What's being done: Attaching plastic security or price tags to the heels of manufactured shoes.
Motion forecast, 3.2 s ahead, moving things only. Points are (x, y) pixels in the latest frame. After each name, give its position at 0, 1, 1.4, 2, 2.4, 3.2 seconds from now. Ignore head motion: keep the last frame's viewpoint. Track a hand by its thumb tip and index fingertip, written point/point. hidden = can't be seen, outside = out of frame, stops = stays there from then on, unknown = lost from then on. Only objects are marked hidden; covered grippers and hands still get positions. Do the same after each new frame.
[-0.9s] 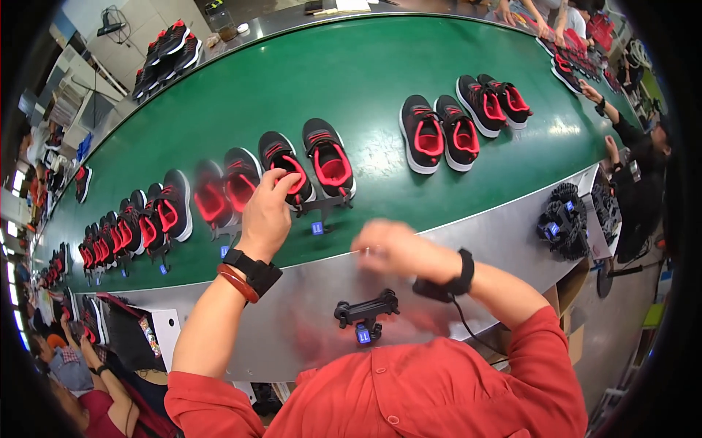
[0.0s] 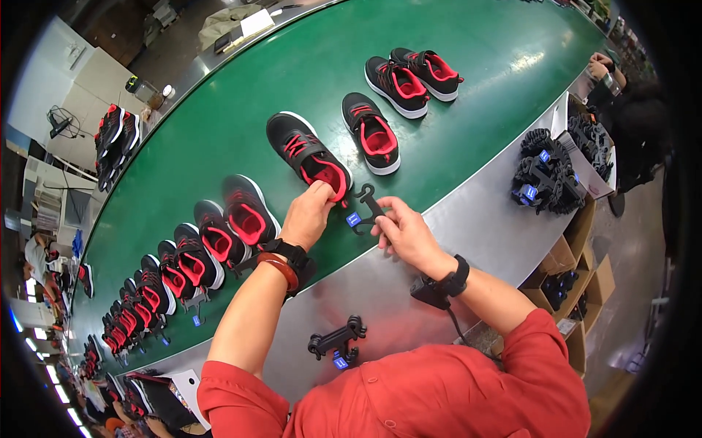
black and red sneaker: (310, 157) (291, 185) (287, 186) (269, 190) (259, 198) (252, 202)
black and red sneaker: (371, 132) (358, 142) (364, 146) (316, 164) (296, 179) (296, 179)
black and red sneaker: (396, 88) (396, 88) (396, 88) (396, 88) (371, 101) (326, 165)
black and red sneaker: (427, 73) (427, 73) (427, 73) (427, 73) (408, 81) (361, 145)
black plastic hanger tag with blue label: (367, 208) (327, 217) (326, 209) (309, 221) (289, 238) (282, 242)
left hand: (333, 204)/(333, 197) (301, 231)/(318, 206) (311, 222)/(321, 209) (298, 227)/(302, 212) (274, 244)/(281, 235) (269, 242)/(276, 231)
right hand: (378, 222)/(375, 211) (378, 169)/(367, 146) (370, 190)/(369, 175) (329, 199)/(319, 188) (383, 134)/(387, 101) (352, 191)/(351, 174)

